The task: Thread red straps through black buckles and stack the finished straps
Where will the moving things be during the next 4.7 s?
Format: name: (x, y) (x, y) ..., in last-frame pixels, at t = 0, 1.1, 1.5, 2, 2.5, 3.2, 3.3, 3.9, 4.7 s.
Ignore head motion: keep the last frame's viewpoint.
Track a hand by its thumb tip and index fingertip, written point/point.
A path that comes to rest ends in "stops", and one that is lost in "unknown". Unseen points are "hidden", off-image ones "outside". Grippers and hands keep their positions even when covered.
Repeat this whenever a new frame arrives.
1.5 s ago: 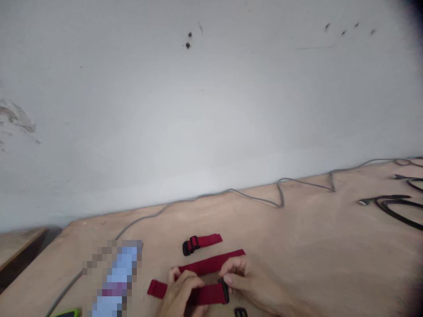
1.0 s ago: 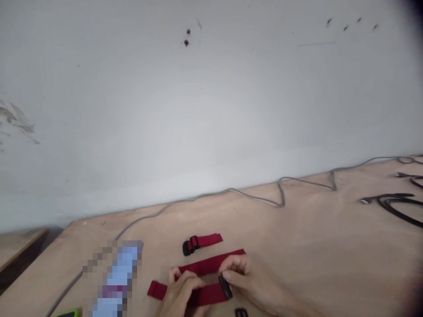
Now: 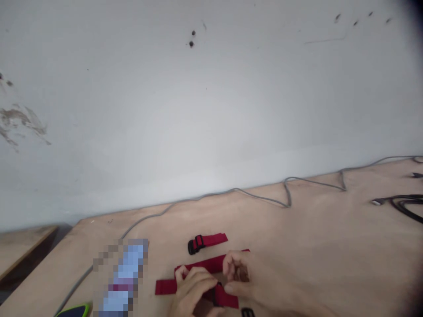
red strap: (206, 294) (208, 295) (204, 300) (241, 283) (228, 291) (256, 288) (255, 287) (251, 289) (215, 311)
black slider buckle: (217, 294) (214, 295) (213, 299) (256, 278) hidden hidden hidden hidden (212, 305)
black hook buckle: hidden hidden outside (196, 312) (196, 300) (201, 305) (201, 301) (203, 311) hidden
left hand: (225, 313)/(220, 284) (219, 312)/(215, 285) (213, 310)/(216, 295) (188, 297)/(190, 270) (197, 310)/(200, 298) outside/(208, 291) (206, 313)/(207, 286) (198, 300)/(201, 316) (203, 310)/(193, 305)
right hand: (228, 292)/(226, 280) (221, 291)/(216, 281) (225, 292)/(237, 305) (269, 268)/(273, 269) (222, 305)/(213, 296) (215, 315)/(202, 306) (214, 311)/(200, 296) outside/(194, 302) outside/(205, 280)

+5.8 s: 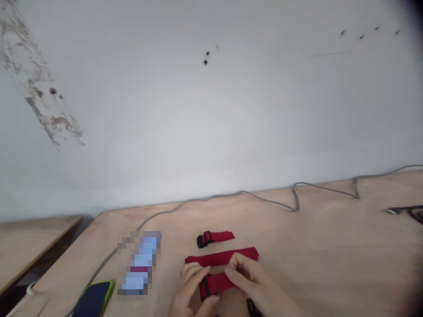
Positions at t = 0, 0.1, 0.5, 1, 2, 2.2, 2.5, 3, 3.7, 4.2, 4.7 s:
red strap: (219, 283) (222, 292) (217, 295) (213, 291) (222, 274) (217, 248) (216, 233) (218, 235) stops
black slider buckle: hidden hidden (215, 292) (211, 285) (213, 276) (210, 248) (208, 233) stops
black hook buckle: (204, 289) (204, 285) hidden hidden (206, 279) (202, 252) (199, 236) (201, 238) stops
red strap: (221, 258) (221, 258) (221, 258) (221, 258) (221, 258) (221, 258) (221, 258) (226, 260) (228, 295) (218, 285) (215, 280)
black slider buckle: (252, 307) (252, 307) (252, 307) (252, 307) (252, 307) (252, 307) (252, 307) (252, 307) (252, 307) (250, 290) (250, 276)
right hand: (223, 270)/(231, 278) (223, 284)/(227, 280) (219, 287)/(234, 302) (218, 281)/(217, 291) (228, 280)/(228, 280) (222, 260)/(225, 257) (219, 239)/(217, 236) (245, 261)/(241, 256) (238, 290)/(235, 281) (248, 288)/(250, 281) (247, 273)/(247, 274)

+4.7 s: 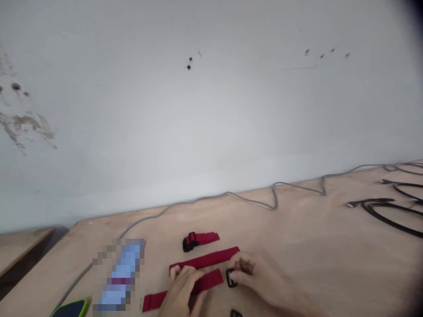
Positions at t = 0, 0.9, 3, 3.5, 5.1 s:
red strap: (197, 285) (200, 286) (216, 285) (237, 273) (208, 287)
black slider buckle: (232, 277) (211, 287) (240, 268) hidden (207, 289)
black hook buckle: hidden hidden (190, 311) (198, 292) (198, 295)
left hand: (201, 290)/(205, 275) (209, 301)/(211, 272) (194, 310)/(195, 294) (196, 307)/(200, 282) (193, 281)/(188, 280)
right hand: (229, 274)/(230, 275) (214, 280)/(217, 275) (214, 300)/(203, 290) (207, 303)/(196, 289) (207, 308)/(198, 284)

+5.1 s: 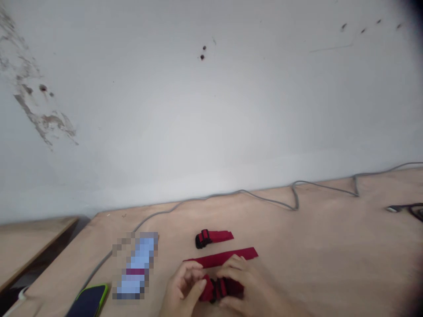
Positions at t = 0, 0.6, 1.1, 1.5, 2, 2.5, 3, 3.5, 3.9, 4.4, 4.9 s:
red strap: (225, 288) (218, 292) (211, 293) (217, 295) (216, 294) (211, 291) (218, 278) (217, 253) (214, 235) stops
black slider buckle: (221, 288) (216, 292) (215, 291) (215, 291) (214, 290) (213, 288) (207, 284) (208, 254) (205, 234) stops
black hook buckle: (213, 292) (209, 288) (206, 285) (204, 282) (204, 283) (204, 284) (203, 285) (198, 258) (198, 236) stops
red strap: (219, 258) (219, 258) (219, 258) (219, 258) (219, 258) (219, 258) (219, 258) (219, 258) (219, 258) (222, 263) (216, 306)
left hand: (207, 278)/(202, 276) (210, 283)/(204, 287) (213, 293)/(215, 276) (210, 287)/(211, 271) (212, 288)/(222, 285) (218, 302)/(212, 276) (211, 292)/(211, 271) (198, 264)/(206, 248) (199, 242)/(201, 228) (192, 267)/(194, 263) (181, 282)/(186, 288)
right hand: (222, 307)/(213, 281) (212, 308)/(214, 286) (217, 288)/(225, 293) (224, 303)/(225, 292) (217, 287)/(223, 303) (215, 283)/(221, 296) (225, 287)/(227, 278) (221, 257)/(222, 259) (219, 239)/(217, 237) (245, 257)/(242, 255) (245, 284)/(244, 288)

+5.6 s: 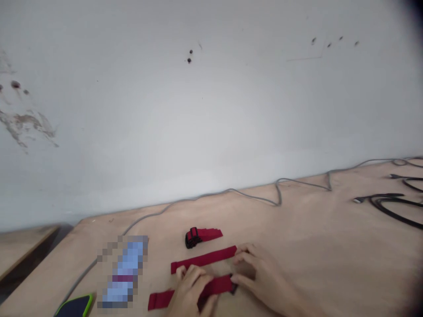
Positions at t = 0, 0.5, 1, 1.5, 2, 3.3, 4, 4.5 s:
red strap: (205, 289) (200, 281) (200, 281) (197, 281) (200, 282) (201, 292) (197, 285) (201, 303)
black slider buckle: (235, 287) (227, 278) (233, 283) (222, 274) (213, 280) (215, 292) (211, 280) (214, 295)
left hand: (211, 294)/(216, 284) (206, 284)/(209, 273) (206, 284)/(209, 273) (204, 286)/(208, 273) (215, 296)/(211, 270) (210, 304)/(211, 278) (213, 292)/(209, 274) outside/(204, 284)
right hand: (238, 284)/(236, 270) (232, 283)/(225, 285) (239, 292)/(233, 284) (219, 263)/(215, 266) (215, 270)/(215, 271) (221, 287)/(219, 294) (213, 280)/(212, 274) (231, 284)/(241, 290)

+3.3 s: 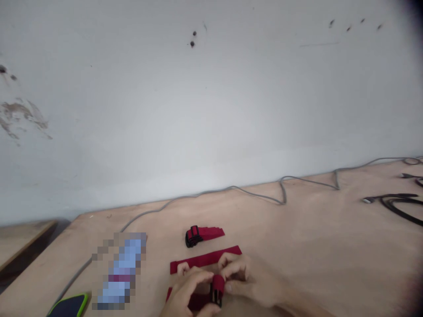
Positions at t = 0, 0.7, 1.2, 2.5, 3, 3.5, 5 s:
red strap: (202, 298) (199, 290) (202, 301) (221, 296) (211, 304) (202, 313) (207, 303)
black slider buckle: (216, 294) (212, 283) (215, 298) hidden (226, 297) (213, 306) (202, 310)
black hook buckle: hidden hidden hidden (205, 298) (185, 305) (187, 316) hidden
left hand: (210, 306)/(211, 280) (214, 295)/(210, 276) outside/(204, 287) (203, 316)/(210, 283) (185, 291)/(181, 310) (178, 283)/(182, 300) (205, 307)/(210, 287)
right hand: (223, 291)/(221, 298) (215, 283)/(213, 276) (233, 287)/(243, 293) (210, 296)/(204, 287) (211, 311)/(192, 286) outside/(192, 295) (214, 291)/(223, 303)

